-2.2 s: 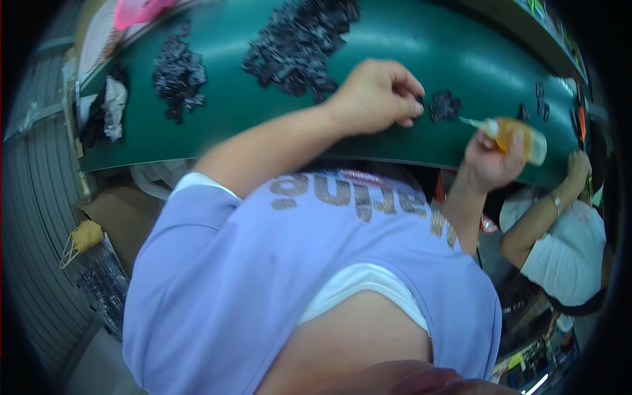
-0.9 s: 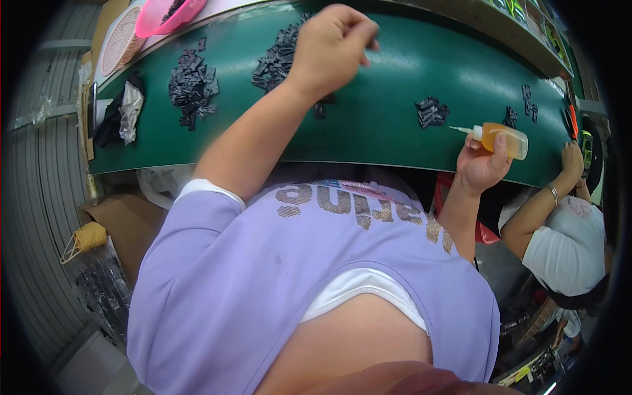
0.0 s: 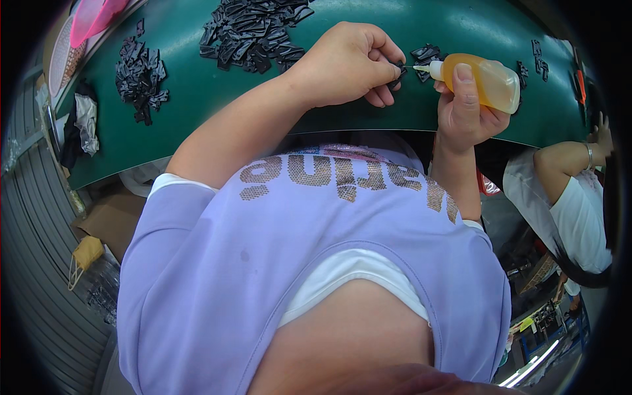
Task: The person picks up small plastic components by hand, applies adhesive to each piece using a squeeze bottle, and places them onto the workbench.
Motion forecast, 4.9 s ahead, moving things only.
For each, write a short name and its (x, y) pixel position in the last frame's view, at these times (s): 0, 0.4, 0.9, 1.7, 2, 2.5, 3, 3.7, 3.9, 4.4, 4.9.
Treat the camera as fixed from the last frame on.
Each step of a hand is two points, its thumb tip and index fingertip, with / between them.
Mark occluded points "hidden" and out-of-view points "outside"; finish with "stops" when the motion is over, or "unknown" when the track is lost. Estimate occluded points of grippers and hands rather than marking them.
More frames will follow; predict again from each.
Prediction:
squeeze bottle of amber glue: (478, 81) (475, 78) (478, 88) (464, 83) (518, 101) (514, 105) (488, 93) (473, 81) (469, 80) (474, 89) (469, 86)
small black plastic piece: (400, 71) (400, 72) (397, 75) (396, 74) (403, 53) stops
left hand: (399, 68)/(398, 64) (399, 68)/(399, 64) (398, 65)/(398, 59) (397, 65)/(397, 59) (406, 66)/(407, 46) (303, 51)/(299, 41) (393, 68)/(395, 51) (396, 81)/(394, 66) (396, 81)/(395, 66) (396, 76)/(392, 61) (395, 75)/(392, 61)
right hand: (461, 70)/(469, 64) (457, 68)/(466, 62) (467, 80)/(471, 72) (446, 76)/(455, 64) (524, 98)/(516, 86) (513, 102)/(511, 94) (476, 82)/(481, 78) (453, 71)/(461, 66) (451, 69)/(458, 62) (462, 83)/(469, 72) (452, 80)/(457, 70)

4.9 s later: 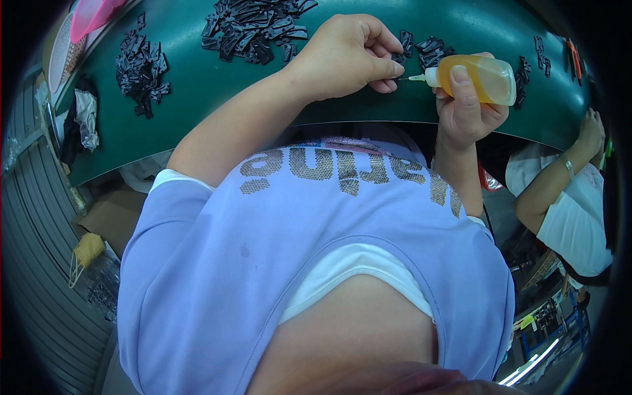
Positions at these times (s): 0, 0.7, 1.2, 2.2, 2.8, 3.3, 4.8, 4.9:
squeeze bottle of amber glue: (474, 79) (511, 97) (506, 96) (475, 75) (474, 82) (468, 83) (99, 63) (99, 69)
stained white rag: (86, 118) (86, 118) (86, 118) (86, 118) (86, 118) (86, 118) (95, 121) (94, 131)
small black plastic piece: hidden hidden (328, 57) hidden (393, 61) (396, 68) hidden hidden
left hand: (400, 68)/(396, 53) (337, 61)/(316, 52) (321, 62)/(314, 52) unknown
right hand: (458, 73)/(462, 63) (514, 94)/(508, 83) (506, 92)/(504, 79) (455, 65)/(464, 57) (460, 75)/(466, 62) (446, 76)/(457, 63) (88, 72)/(98, 69) (87, 79)/(97, 74)

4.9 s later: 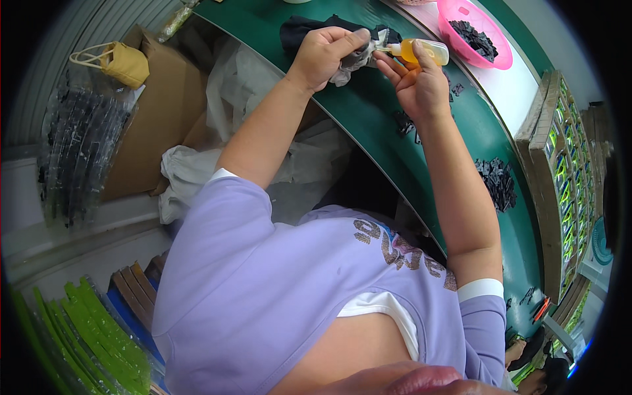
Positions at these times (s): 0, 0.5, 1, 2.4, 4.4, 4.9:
squeeze bottle of amber glue: (422, 52) (417, 52) (488, 102) (510, 300) (504, 290) (508, 294)
stained white rag: (359, 53) (368, 42) (357, 26) (346, 35) stops
left hand: (366, 48)/(366, 43) (364, 43)/(362, 38) (370, 32)/(356, 5) (505, 199)/(508, 189) (481, 259)/(482, 254) (483, 257)/(483, 253)
right hand: (418, 42)/(406, 43) (414, 42)/(402, 42) (493, 95)/(474, 84) (514, 301)/(513, 290) (503, 280)/(507, 281) (506, 288)/(508, 286)

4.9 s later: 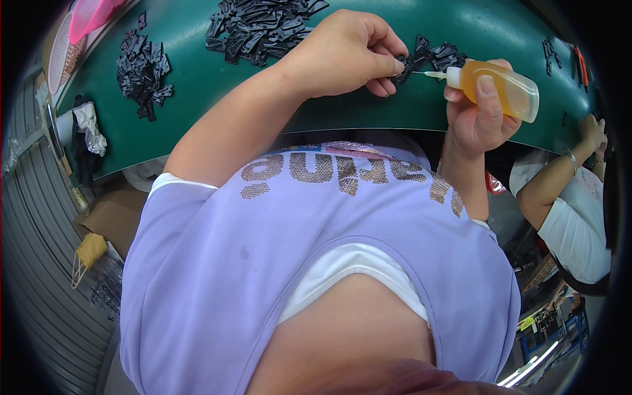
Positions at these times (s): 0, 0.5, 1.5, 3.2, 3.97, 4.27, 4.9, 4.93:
squeeze bottle of amber glue: (497, 89) (478, 88) (522, 109) (495, 86) (490, 94) (488, 93) (528, 101) (526, 100)
small black plastic piece: (402, 67) (401, 65) (415, 64) hidden hidden hidden hidden hidden
small black plastic piece: hidden hidden hidden (412, 68) (412, 68) (411, 70) (423, 59) (423, 59)
left hand: (401, 64)/(401, 56) (400, 61)/(400, 58) (410, 76)/(412, 54) (412, 73)/(409, 62) (411, 66)/(408, 59) (411, 64)/(408, 61) (425, 61)/(432, 40) (422, 58)/(429, 38)
right hand: (483, 81)/(486, 74) (460, 81)/(465, 70) (521, 106)/(524, 90) (475, 73)/(486, 65) (473, 85)/(480, 75) (469, 85)/(476, 75) (529, 100)/(526, 84) (526, 96)/(525, 82)

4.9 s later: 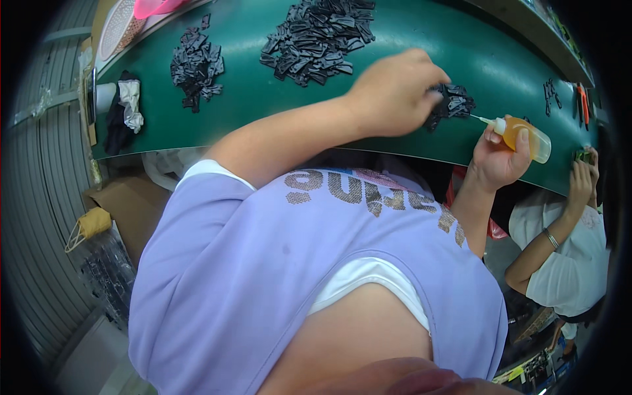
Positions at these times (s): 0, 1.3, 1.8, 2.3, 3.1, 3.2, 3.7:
squeeze bottle of amber glue: (523, 137) (492, 124) (486, 121) (487, 131) (478, 124) (480, 121) (516, 132)
left hand: (435, 98)/(442, 81) (422, 104)/(421, 98) (419, 108)/(419, 101) (427, 100)/(423, 96) (426, 100)/(422, 98) (425, 98)/(421, 95) (390, 36)/(384, 24)
right hand: (523, 134)/(523, 121) (478, 110)/(485, 106) (469, 108)/(477, 104) (475, 121)/(482, 115) (461, 114)/(470, 107) (463, 111)/(471, 104) (515, 126)/(513, 116)

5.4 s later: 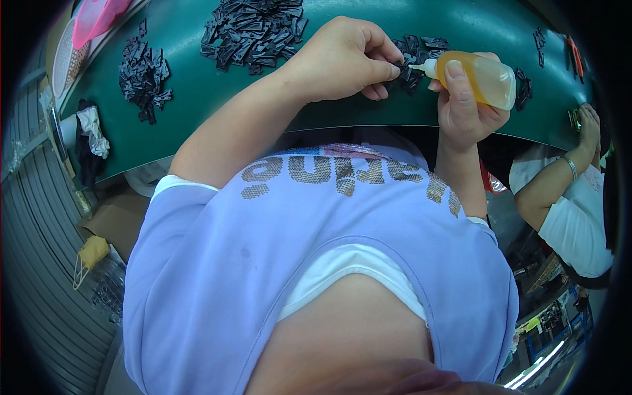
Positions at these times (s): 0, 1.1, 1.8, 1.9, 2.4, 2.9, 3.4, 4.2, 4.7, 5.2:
squeeze bottle of amber glue: (474, 79) (466, 84) (519, 92) (516, 93) (509, 86) (506, 83) (487, 87) (476, 81) (478, 89) (471, 87)
left hand: (397, 70)/(396, 63) (399, 63)/(395, 56) (410, 46)/(407, 26) outside outside outside (398, 69)/(396, 60) (400, 74)/(398, 62) (399, 68)/(396, 58) (399, 67)/(397, 57)
right hand: (452, 67)/(461, 59) (443, 75)/(449, 65) (516, 89)/(517, 75) (516, 89)/(517, 76) (507, 81)/(507, 67) (506, 80)/(502, 64) (471, 75)/(476, 69) (455, 69)/(464, 63) (461, 79)/(463, 73) (451, 78)/(455, 70)

